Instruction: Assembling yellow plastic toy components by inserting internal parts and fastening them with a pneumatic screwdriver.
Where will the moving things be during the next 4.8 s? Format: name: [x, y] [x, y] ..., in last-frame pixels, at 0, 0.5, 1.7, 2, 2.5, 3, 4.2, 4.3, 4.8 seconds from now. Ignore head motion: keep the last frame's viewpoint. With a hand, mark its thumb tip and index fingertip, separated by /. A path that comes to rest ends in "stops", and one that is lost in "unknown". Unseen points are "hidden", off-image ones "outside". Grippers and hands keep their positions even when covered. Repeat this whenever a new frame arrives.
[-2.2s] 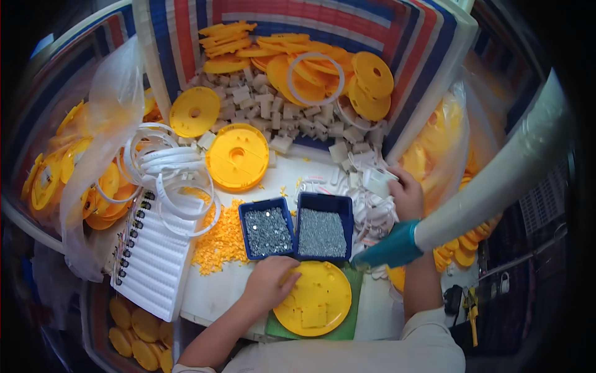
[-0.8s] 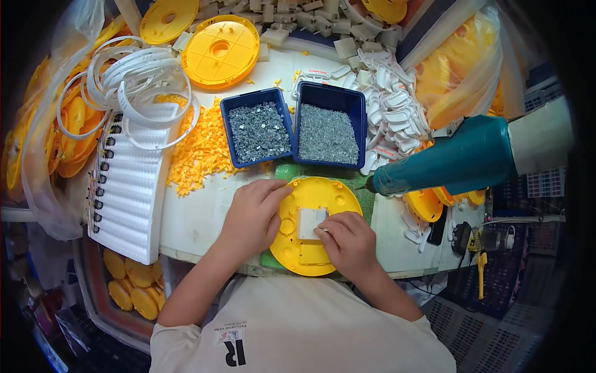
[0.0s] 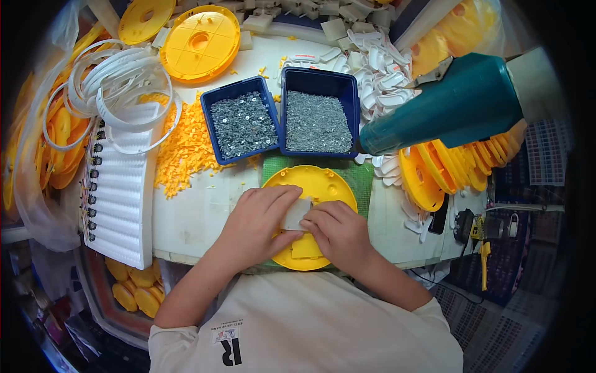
left hand: [294, 236]/[298, 191] [295, 241]/[293, 181] [300, 228]/[313, 202] [302, 130]/[300, 121] [293, 174]/[295, 168] [290, 206]/[290, 199] [300, 133]/[295, 126] [301, 134]/[297, 128] [282, 226]/[282, 220]
right hand: [310, 224]/[312, 219] [315, 230]/[315, 220] [330, 123]/[334, 119] [321, 132]/[326, 128] [335, 131]/[336, 126] [325, 193]/[326, 185] [330, 132]/[331, 131] [329, 133]/[331, 132] [321, 228]/[323, 221]

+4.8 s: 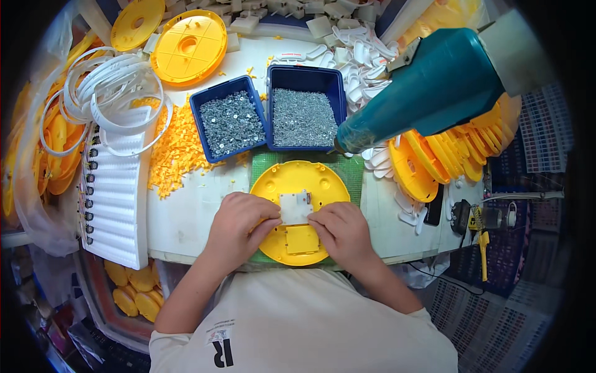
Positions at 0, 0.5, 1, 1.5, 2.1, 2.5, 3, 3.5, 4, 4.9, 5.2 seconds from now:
teal pneumatic screwdriver: [426, 91] [426, 91] [421, 155] [393, 229] [400, 220] [381, 186] [356, 177] [316, 185] [258, 196] [269, 252] [399, 151]
left hand: [275, 222]/[274, 216] [285, 228]/[282, 223] [297, 236]/[300, 199] [317, 231]/[318, 180] [313, 234]/[318, 183] [288, 258]/[291, 222] [287, 254]/[291, 223] [287, 251]/[292, 224] [288, 252]/[292, 224] [259, 236]/[253, 207] [89, 174]/[86, 166]
right hand: [315, 223]/[315, 216] [383, 184]/[385, 157] [470, 171]/[369, 124] [408, 232]/[341, 199] [428, 231]/[354, 185] [418, 196]/[342, 150] [401, 185]/[329, 156] [392, 190]/[307, 155] [379, 195]/[293, 169] [444, 218]/[362, 149] [444, 163]/[404, 105]

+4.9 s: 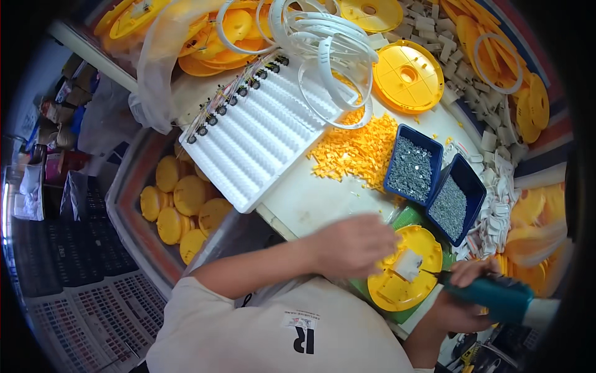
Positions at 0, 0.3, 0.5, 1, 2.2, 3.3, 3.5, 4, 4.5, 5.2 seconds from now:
teal pneumatic screwdriver: [491, 294] [517, 277] [517, 277] [526, 271] [526, 271] [526, 271] [528, 274] [496, 274] [496, 279] [491, 281]
small black speaker with wires: [243, 90] [244, 85] [258, 73] hidden [399, 287] [398, 255] stops
left hand: [371, 264]/[390, 242] [246, 86]/[247, 77] [256, 78]/[256, 71] [281, 59]/[276, 56] [382, 287]/[393, 286] [401, 167]/[401, 161] [407, 181]/[406, 175] [377, 250]/[389, 248] [381, 256]/[391, 254] [381, 262]/[393, 252]
right hand: [494, 323]/[488, 260] [506, 294]/[507, 244] [489, 293]/[492, 258] [474, 297]/[476, 276] [398, 284]/[391, 271] [447, 304]/[478, 291] [518, 304]/[514, 247] [495, 295]/[468, 231] [492, 303]/[467, 240] [491, 313]/[470, 246]

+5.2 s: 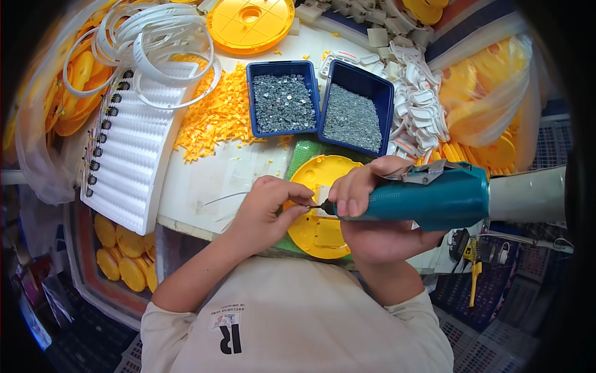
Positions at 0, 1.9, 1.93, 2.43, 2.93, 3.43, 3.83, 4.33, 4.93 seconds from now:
yellow round toy base: [329, 207] [327, 206] [327, 206] [339, 199] stops
teal pneumatic screwdriver: [419, 198] [389, 190] [387, 189] [437, 194] [432, 204] [415, 201] [421, 204] [419, 206] [417, 208]
left hand: [302, 213]/[306, 198] [304, 250]/[304, 214] [304, 250]/[304, 214] [313, 237]/[317, 202] [278, 112]/[278, 105] [309, 205]/[307, 200] [308, 209]/[308, 200] [313, 211]/[312, 203] [310, 215]/[312, 203]
right hand: [460, 223]/[379, 154] [421, 204]/[343, 157] [416, 203]/[339, 157] [469, 215]/[402, 143] [466, 228]/[400, 162] [447, 218]/[369, 160] [451, 226]/[377, 168] stops

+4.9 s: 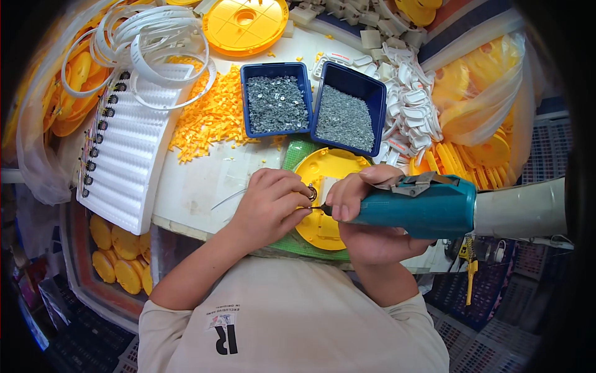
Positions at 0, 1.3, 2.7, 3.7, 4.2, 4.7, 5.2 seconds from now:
teal pneumatic screwdriver: [410, 205] [385, 207] [444, 109] stops
yellow soldering iron: [471, 269] [471, 269] [471, 269] [467, 279] [423, 268] [386, 254] [373, 252]
left hand: [303, 215]/[305, 202] [308, 242]/[311, 191] [255, 207]/[269, 199] [266, 207]/[269, 204] [290, 227]/[295, 223] [297, 224]/[301, 220] [308, 211]/[311, 208]
right hand: [443, 225]/[368, 164] [415, 221]/[346, 175] [407, 232]/[407, 218] [464, 277]/[463, 277] [408, 273]/[424, 258] [366, 263]/[389, 247] [358, 263]/[381, 250]

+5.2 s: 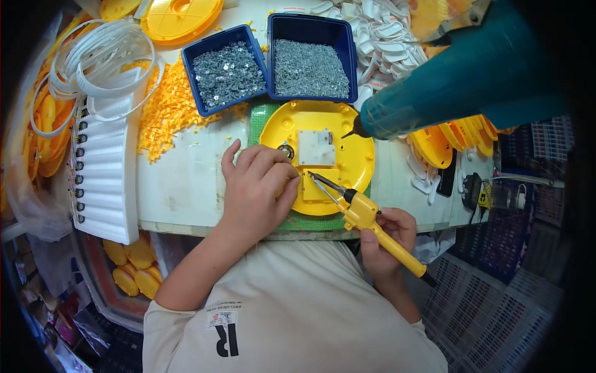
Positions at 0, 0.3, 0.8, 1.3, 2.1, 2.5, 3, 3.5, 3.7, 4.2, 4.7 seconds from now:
yellow soldering iron: [366, 219] [359, 218] [357, 219] [366, 221] [374, 223] [388, 223] [391, 222] [395, 220] [395, 222] [388, 238] [384, 239]
left hand: [291, 180]/[291, 177] [291, 180]/[290, 177] [291, 180]/[290, 177] [290, 179]/[289, 176] [270, 180]/[273, 173] [279, 238]/[289, 225] [241, 208]/[237, 203] [186, 205]/[182, 201] [177, 201]/[173, 195] [321, 203]/[321, 196] [321, 198]/[325, 193]
right hand: [360, 230]/[384, 212] [353, 236]/[378, 218] [344, 235]/[371, 212] [353, 240]/[380, 216] [363, 243]/[392, 217] [375, 240]/[405, 219] [385, 238]/[409, 216] [388, 236]/[412, 214] [389, 236]/[412, 215] [377, 250]/[398, 236] [370, 253]/[395, 239]

